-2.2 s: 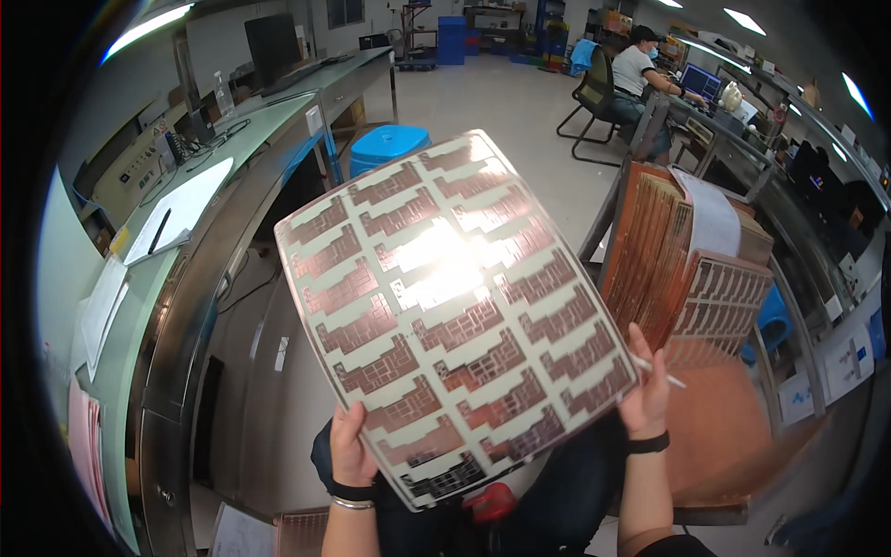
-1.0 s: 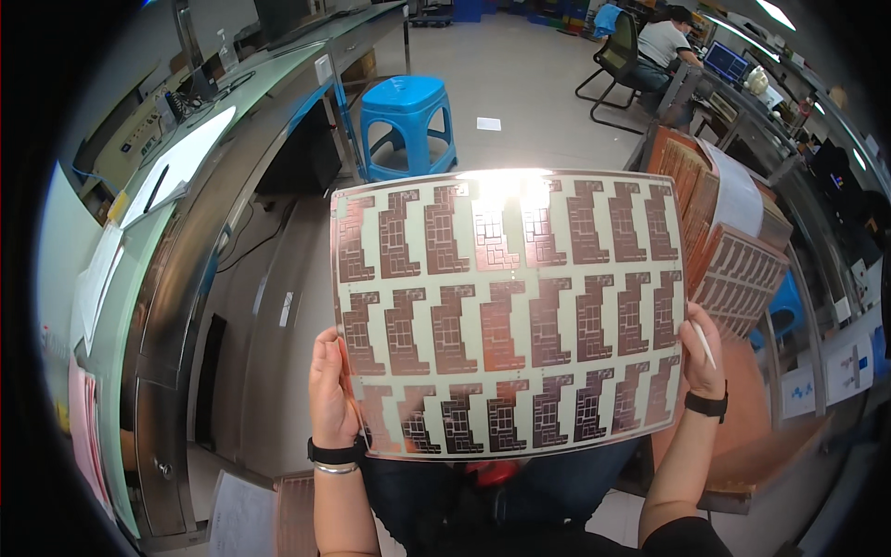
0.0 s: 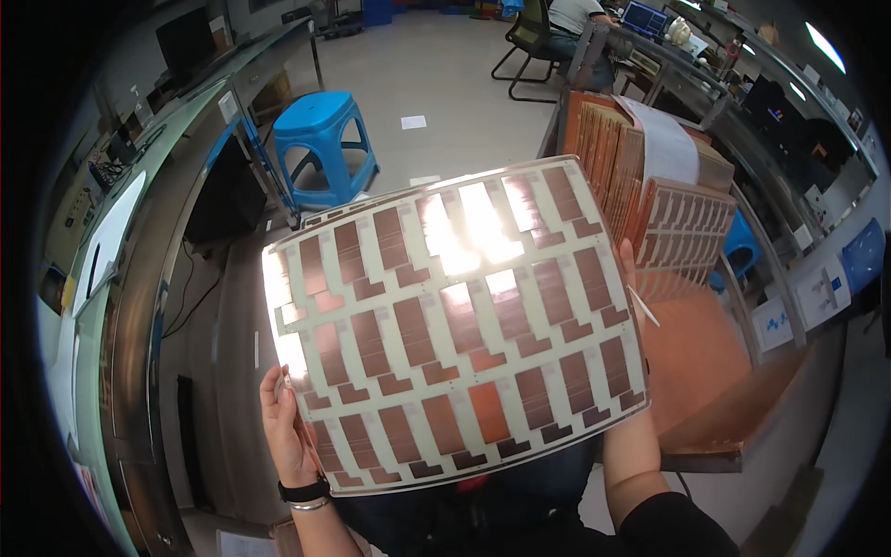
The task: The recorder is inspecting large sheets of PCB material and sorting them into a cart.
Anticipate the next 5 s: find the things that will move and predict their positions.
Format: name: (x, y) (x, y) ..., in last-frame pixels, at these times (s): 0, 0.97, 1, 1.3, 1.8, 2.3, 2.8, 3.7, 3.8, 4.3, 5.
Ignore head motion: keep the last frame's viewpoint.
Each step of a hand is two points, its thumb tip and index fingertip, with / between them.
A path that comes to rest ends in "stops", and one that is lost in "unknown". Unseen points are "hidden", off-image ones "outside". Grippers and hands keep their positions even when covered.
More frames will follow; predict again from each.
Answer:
copper-patterned PCB sheet: (459, 326) (757, 303) (753, 312) (700, 287) (680, 229) (668, 232) stops
copper-patterned PCB sheet: hidden (421, 271) (421, 271) (421, 271) (421, 271) (402, 265) (418, 252) (421, 301) (420, 286) (421, 304) (421, 310)
thin white pen: (645, 306) (643, 316) (643, 317) (643, 318) (643, 284) (539, 273) (602, 245) (598, 256) (603, 259) (564, 268) hidden
left hand: (284, 390)/(279, 369) (262, 324)/(263, 313) (261, 322)/(262, 311) (259, 319)/(259, 308) (307, 319)/(303, 312) (302, 313)/(301, 304) (285, 311)/(291, 300) (274, 317)/(271, 302) (278, 318)/(275, 302) (291, 329)/(291, 313) (280, 339)/(285, 329)
right hand: (625, 253)/(594, 234) (719, 330)/(722, 323) (713, 331)/(716, 326) (650, 304)/(665, 306) (636, 271)/(650, 259) (527, 271)/(525, 248) (573, 222)/(563, 211) (565, 221)/(549, 220) (572, 224)/(553, 218) (550, 260)/(543, 246) (603, 496)/(606, 485)

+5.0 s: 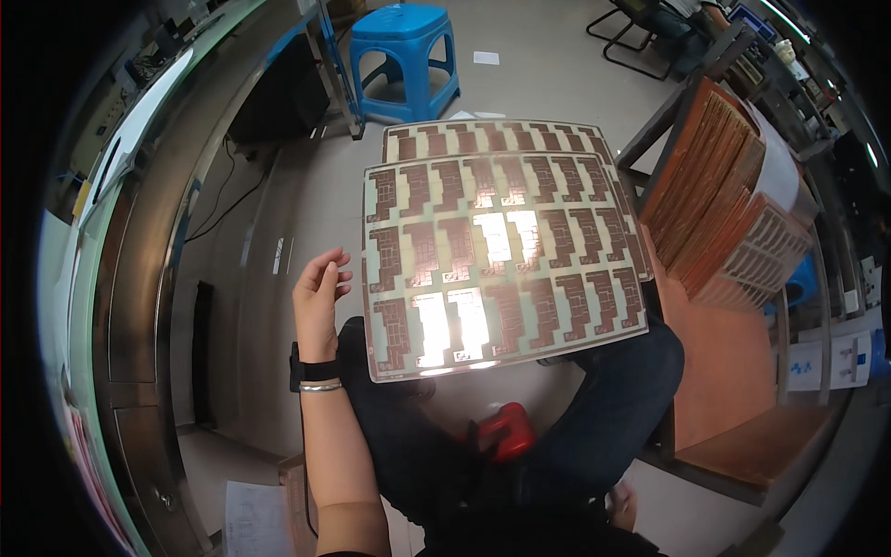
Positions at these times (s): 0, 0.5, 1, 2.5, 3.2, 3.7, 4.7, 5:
copper-patterned PCB sheet: (504, 255) (504, 255) (504, 255) (504, 255) (504, 255) (504, 255) (475, 219) (472, 224)
thin white pen: hidden hidden hidden hidden hidden (691, 389) (683, 304) (682, 311)
left hand: (336, 261)/(343, 249) (344, 258)/(352, 246) (350, 258)/(359, 246) (353, 256)/(363, 247) (349, 263)/(350, 253) (368, 261)/(368, 252) (305, 256)/(311, 234) (291, 266)/(297, 240)
right hand: (621, 490)/(626, 479) (605, 507)/(605, 501) (604, 508)/(603, 503) (599, 504)/(594, 501) (631, 487)/(628, 480) (684, 372)/(683, 359) (669, 265)/(661, 250) (668, 270)/(658, 260)

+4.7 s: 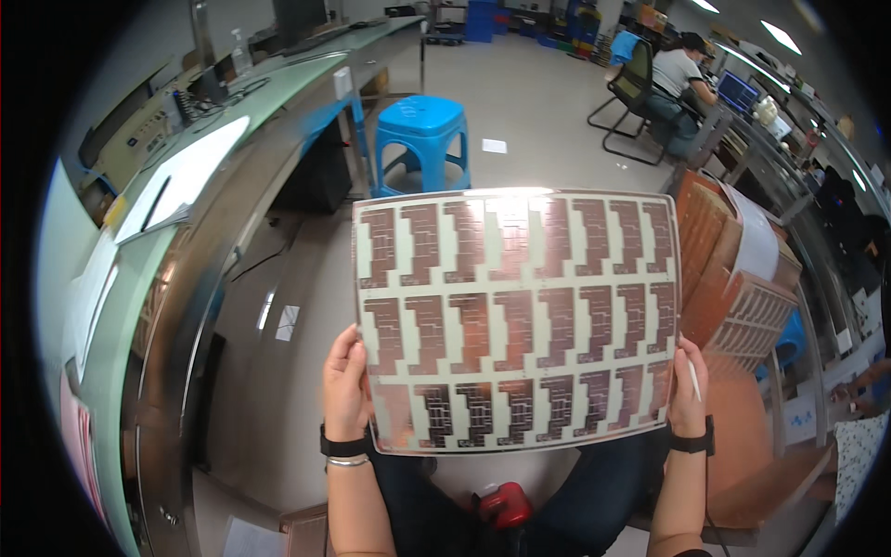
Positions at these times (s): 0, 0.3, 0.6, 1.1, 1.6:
copper-patterned PCB sheet: (518, 322) (517, 326) (517, 373) (531, 388) (620, 326)
thin white pen: (695, 380) (694, 386) (703, 386) (716, 385) (737, 445)
left hand: (359, 345)/(363, 324) (354, 356)/(357, 330) (363, 367)/(359, 357) (381, 400)/(376, 378) (340, 365)/(339, 335)
right hand: (683, 350)/(674, 339) (682, 355)/(672, 347) (703, 327)/(690, 316) (702, 353)/(687, 325) (736, 406)/(728, 395)

